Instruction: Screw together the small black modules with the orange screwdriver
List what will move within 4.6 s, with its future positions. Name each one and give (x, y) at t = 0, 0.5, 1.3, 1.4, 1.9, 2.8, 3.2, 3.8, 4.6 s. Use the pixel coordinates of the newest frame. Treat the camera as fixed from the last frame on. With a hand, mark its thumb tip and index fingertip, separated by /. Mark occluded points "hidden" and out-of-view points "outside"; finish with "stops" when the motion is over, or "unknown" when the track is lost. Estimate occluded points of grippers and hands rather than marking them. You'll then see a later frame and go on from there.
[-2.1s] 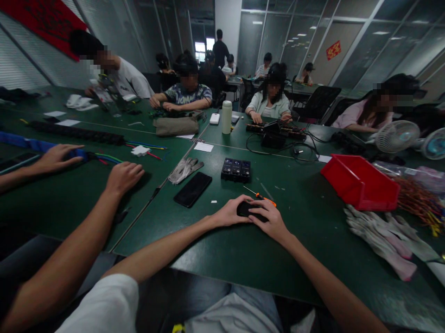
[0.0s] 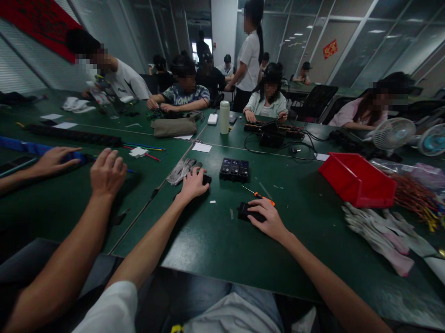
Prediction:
left hand: (209, 184)/(206, 172) (211, 184)/(207, 173) (249, 220)/(253, 204) (247, 218)/(250, 204) (242, 212)/(243, 200) stops
right hand: (251, 217)/(248, 210) (251, 217)/(247, 209) (252, 216)/(250, 206) (251, 217)/(250, 207) (255, 213)/(254, 206) (254, 213)/(254, 207) (254, 213)/(254, 207) (254, 213)/(254, 207) (258, 208)/(256, 205)

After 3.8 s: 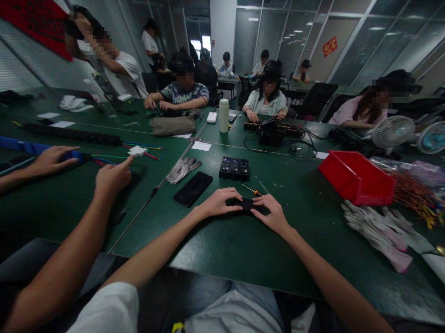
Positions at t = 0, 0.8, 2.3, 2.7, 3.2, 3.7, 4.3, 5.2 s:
small black module: (247, 206) (247, 206) (244, 215) (241, 209) (238, 206) (230, 196) stops
left hand: (241, 209)/(244, 202) (241, 207)/(244, 199) (241, 197)/(248, 205) (243, 205)/(249, 193) (244, 207)/(246, 188) (236, 192)/(231, 181) (236, 190)/(234, 180) (237, 193)/(237, 181)
right hand: (254, 211)/(254, 206) (257, 206)/(255, 203) (250, 222)/(250, 208) (254, 210)/(251, 198) (260, 202)/(258, 191) (265, 197)/(264, 192) (268, 194)/(267, 189) (269, 192)/(269, 188)

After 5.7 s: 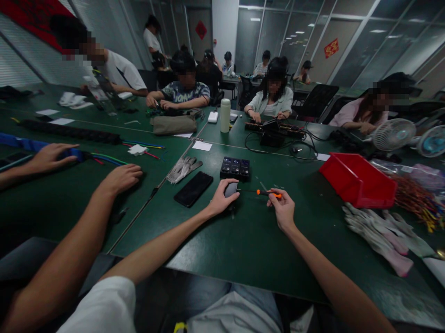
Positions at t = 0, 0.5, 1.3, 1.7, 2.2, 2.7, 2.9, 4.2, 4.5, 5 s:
right hand: (271, 195)/(272, 189) (271, 195)/(271, 190) (273, 194)/(271, 197) (269, 197)/(270, 193) (270, 195)/(270, 195) (272, 194)/(270, 201) (271, 195)/(269, 199) (270, 196)/(270, 193) (271, 196)/(271, 196) (271, 195)/(270, 199)

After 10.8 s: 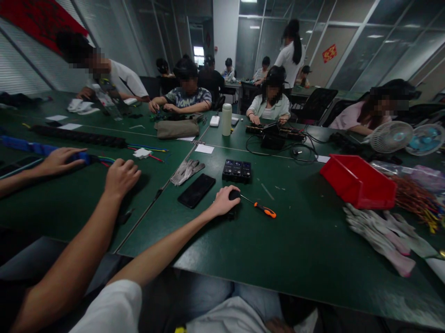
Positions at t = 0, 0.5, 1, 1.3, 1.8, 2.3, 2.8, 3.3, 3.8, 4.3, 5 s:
orange and black screwdriver: (259, 206) (259, 206) (259, 206) (259, 206) (262, 194) (262, 200) (262, 201) (262, 202) (261, 200) (262, 199) (260, 196)

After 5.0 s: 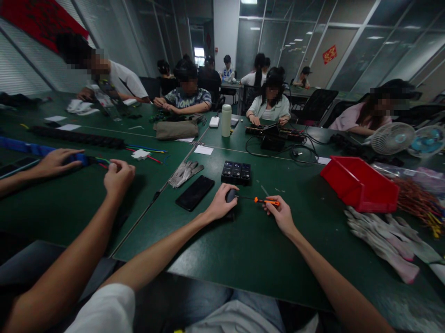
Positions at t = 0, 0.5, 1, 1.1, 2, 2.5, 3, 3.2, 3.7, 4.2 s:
right hand: (268, 203)/(267, 199) (270, 201)/(267, 203) (270, 200)/(267, 207) (268, 203)/(267, 201) (269, 201)/(268, 209) (267, 204)/(267, 200) (269, 202)/(268, 205) (270, 201)/(268, 209) (267, 204)/(269, 199) (269, 202)/(268, 205)

